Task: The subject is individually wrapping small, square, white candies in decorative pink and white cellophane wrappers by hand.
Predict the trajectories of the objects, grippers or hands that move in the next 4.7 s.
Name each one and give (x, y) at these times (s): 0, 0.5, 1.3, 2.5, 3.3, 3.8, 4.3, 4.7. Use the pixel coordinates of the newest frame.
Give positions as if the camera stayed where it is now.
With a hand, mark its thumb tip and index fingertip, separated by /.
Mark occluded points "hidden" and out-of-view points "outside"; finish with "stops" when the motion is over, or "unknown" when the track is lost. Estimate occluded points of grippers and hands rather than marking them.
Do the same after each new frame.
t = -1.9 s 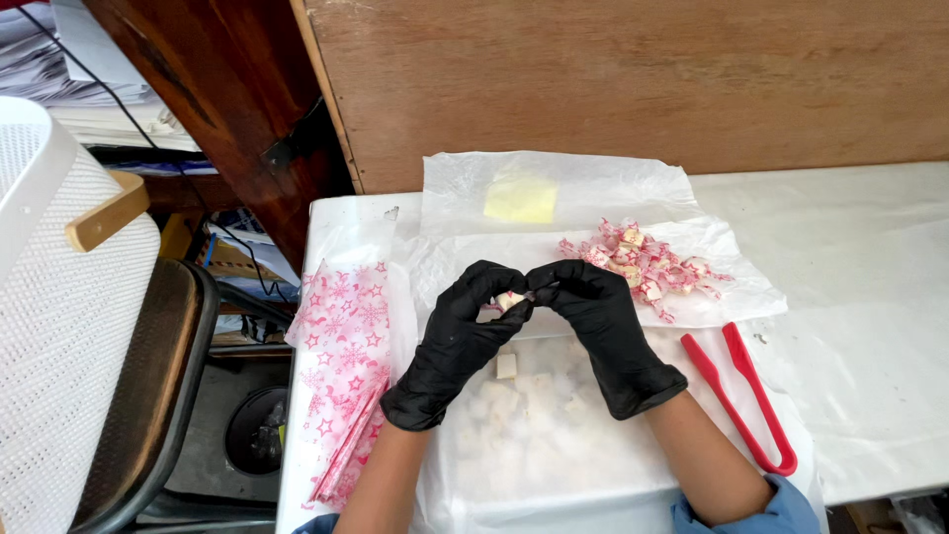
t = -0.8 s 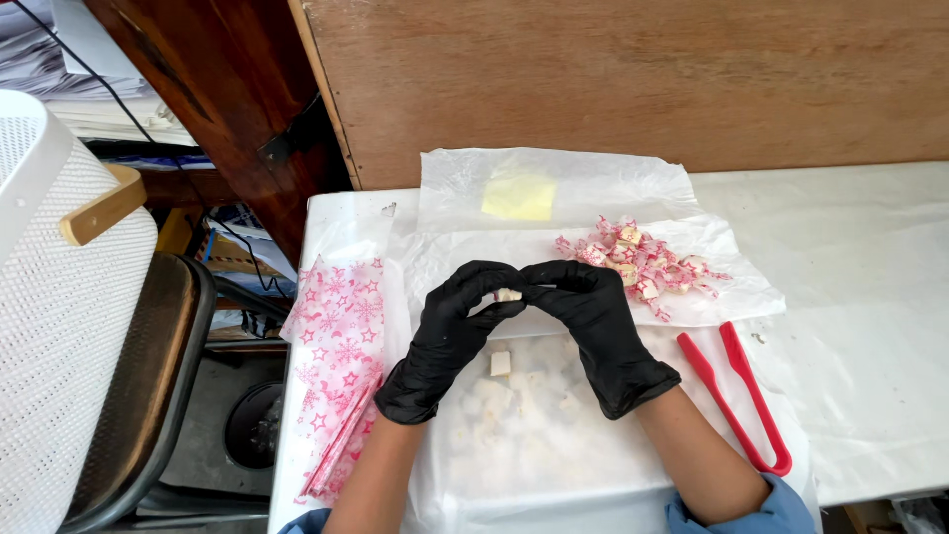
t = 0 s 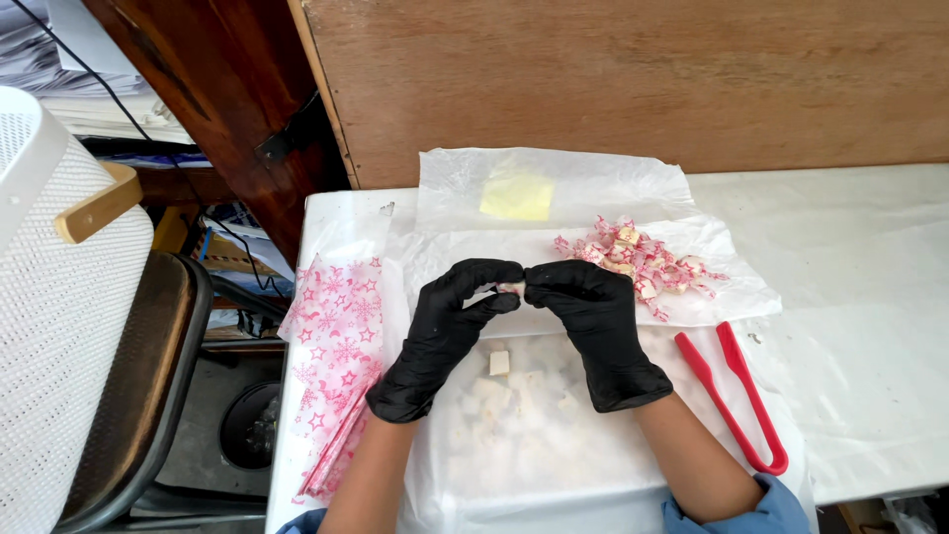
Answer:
left hand: (522, 296)/(511, 272) (526, 296)/(512, 275) (513, 281)/(494, 252) (512, 283)/(504, 263) (521, 278)/(507, 257) (524, 296)/(508, 267) stops
right hand: (539, 293)/(544, 271) (532, 288)/(539, 270) (523, 287)/(534, 269) (529, 285)/(527, 272) (535, 282)/(545, 264) (521, 278)/(530, 261) (531, 285)/(545, 244) (530, 292)/(538, 275)

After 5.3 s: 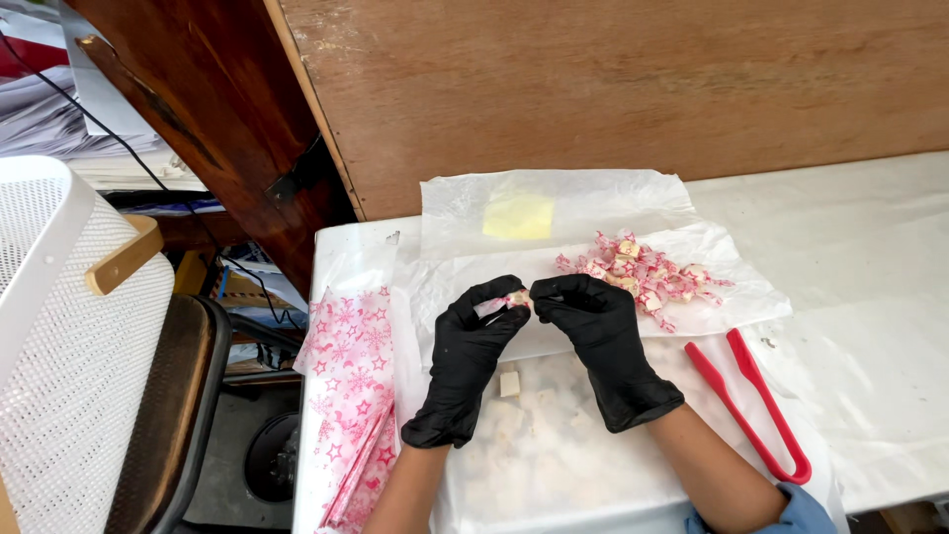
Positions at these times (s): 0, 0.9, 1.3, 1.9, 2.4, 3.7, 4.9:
left hand: (533, 307)/(511, 283) (532, 298)/(512, 278) (532, 310)/(512, 283) (533, 306)/(506, 269) (534, 316)/(507, 284) (527, 306)/(501, 266) (532, 311)/(500, 269)
right hand: (537, 309)/(544, 287) (535, 298)/(549, 250) (537, 301)/(546, 268) (533, 304)/(550, 255) (533, 302)/(545, 257) (537, 299)/(560, 248) (537, 300)/(559, 239)

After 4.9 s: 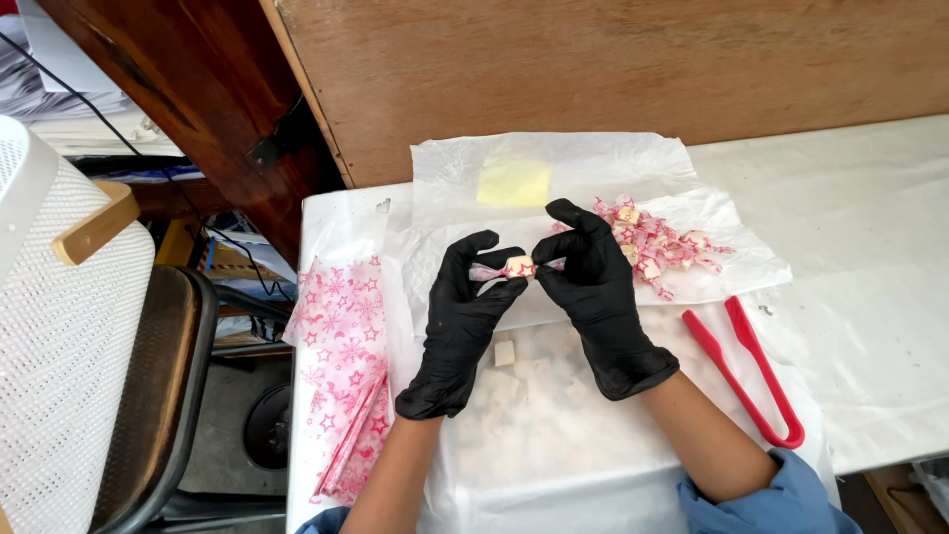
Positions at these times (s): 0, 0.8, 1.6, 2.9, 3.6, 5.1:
white candy cube: (504, 352) (504, 352) (504, 352) (475, 364) (535, 253) (523, 274)
pink star-patterned cellophane wrapper: hidden hidden hidden (432, 239) (498, 254) (518, 264)
left hand: (527, 282)/(493, 239) (426, 236)/(426, 218) (249, 246)/(287, 232) (383, 245)/(378, 245) (467, 246)/(454, 250) (504, 239)/(486, 229)
right hand: (532, 270)/(555, 207) (660, 226)/(663, 197) (392, 382)/(392, 372) (486, 391)/(484, 353) (534, 266)/(547, 232) (507, 296)/(524, 259)

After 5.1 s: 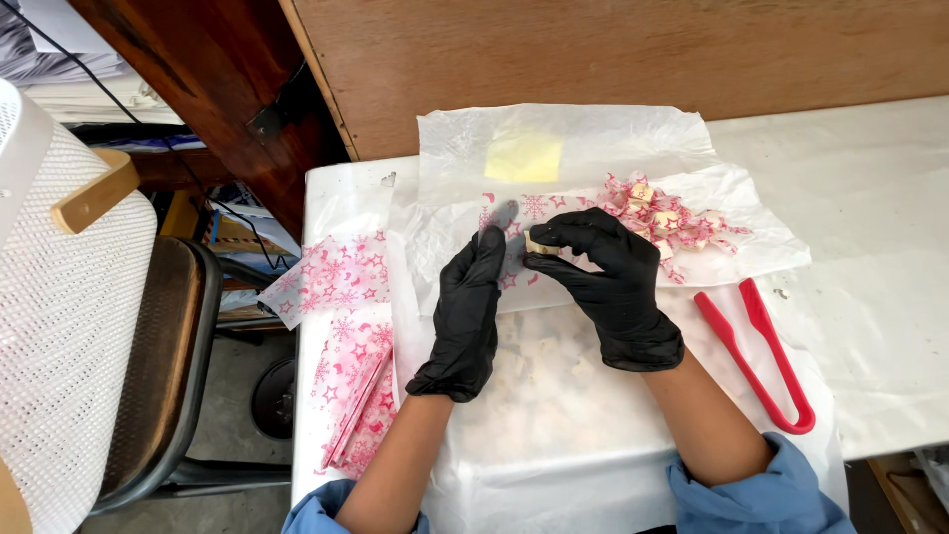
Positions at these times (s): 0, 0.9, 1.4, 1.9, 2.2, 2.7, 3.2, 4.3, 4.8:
white candy cube: (540, 245) (526, 240) (531, 262) (524, 251) (524, 247) (531, 259) (534, 250) (522, 242) (564, 213)
pink star-patterned cellophane wrapper: (531, 237) (524, 246) (527, 261) (524, 258) (526, 254) (527, 268) (532, 264) (517, 242) (489, 219)
left hand: (518, 211)/(498, 201) (538, 238)/(513, 239) (545, 260)/(523, 234) (533, 244)/(525, 225) (532, 241)/(526, 224) (545, 235)/(538, 236) (563, 265)/(541, 232) (501, 233)/(479, 238) (479, 209)/(459, 215)
right hand: (519, 271)/(537, 232) (521, 244)/(537, 206) (528, 243)/(533, 232) (546, 232)/(557, 206) (521, 252)/(535, 214) (532, 254)/(546, 232) (535, 244)/(552, 232) (540, 243)/(586, 220) (550, 231)/(583, 197)

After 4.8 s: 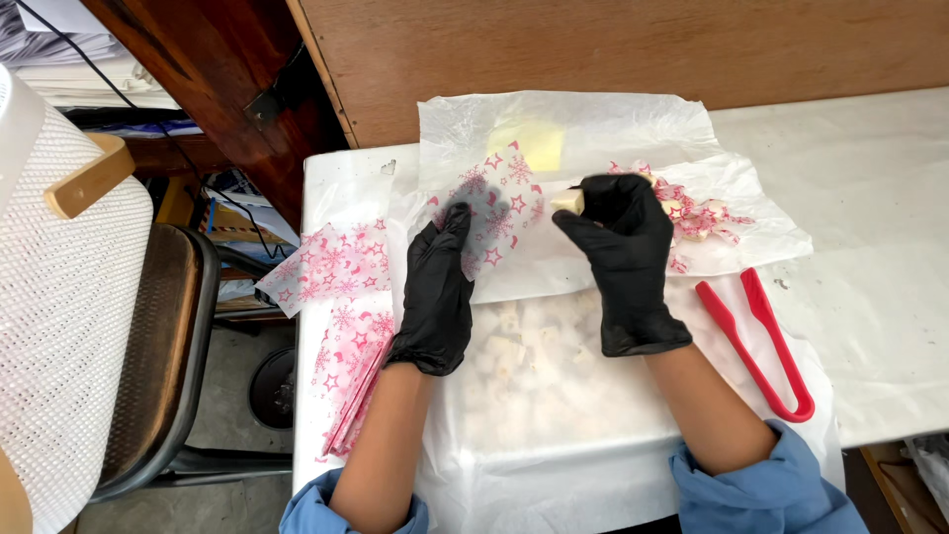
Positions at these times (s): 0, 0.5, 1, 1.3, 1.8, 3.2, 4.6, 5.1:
white candy cube: (568, 202) (537, 227) (534, 232) (535, 229) (509, 221) (541, 224) (524, 243) (521, 242)
pink star-patterned cellophane wrapper: (492, 208) (524, 213) (525, 216) (526, 215) (509, 204) (523, 208) (520, 251) (517, 253)
left hand: (482, 198)/(462, 204) (516, 214)/(500, 222) (532, 207)/(518, 213) (527, 206)/(510, 206) (541, 216)/(511, 203) (507, 232)/(509, 220) (520, 241)/(519, 237) (524, 244)/(510, 220)
right hand: (553, 221)/(587, 186) (527, 242)/(555, 218) (522, 239)/(547, 222) (522, 238)/(547, 221) (518, 247)/(597, 157) (540, 230)/(561, 202) (518, 242)/(528, 208) (517, 256)/(528, 224)

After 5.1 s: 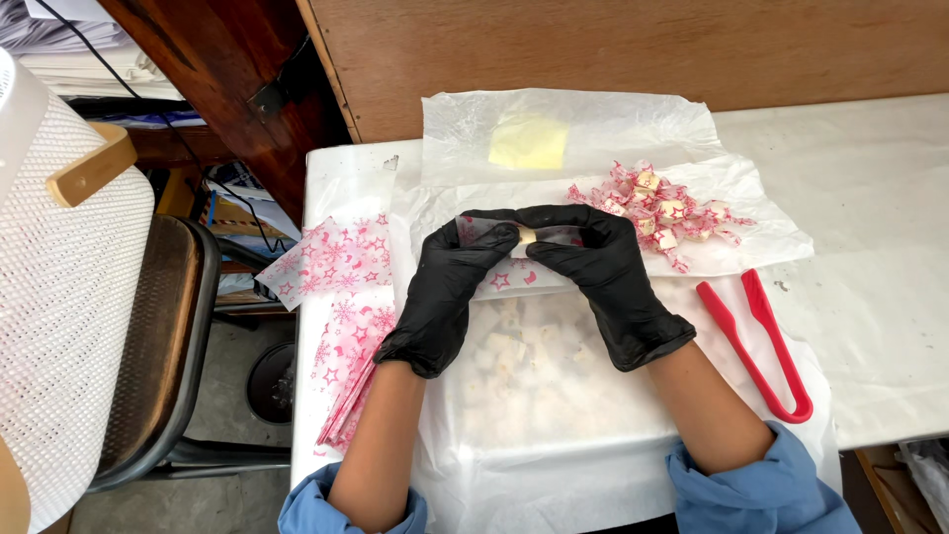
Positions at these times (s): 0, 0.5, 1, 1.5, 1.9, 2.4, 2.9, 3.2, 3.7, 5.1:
pink star-patterned cellophane wrapper: (520, 251) (527, 257) (521, 225) (516, 215) (512, 228) (490, 204) (522, 228) (529, 231) (542, 235) (524, 242)
left hand: (528, 241)/(514, 217) (479, 235)/(486, 223) (520, 229)/(515, 216) (545, 247)/(550, 218) (511, 233)/(488, 201) (502, 215)/(474, 198) (527, 238)/(508, 211) (521, 245)/(506, 217) (515, 247)/(521, 225) (512, 246)/(502, 227)
right hand: (520, 253)/(531, 221) (533, 241)/(547, 227) (548, 224)/(549, 225) (537, 233)/(550, 212) (514, 260)/(532, 219) (606, 199)/(591, 176) (534, 229)/(544, 224) (534, 229)/(556, 222) (541, 235)/(539, 243) (529, 248)/(549, 224)

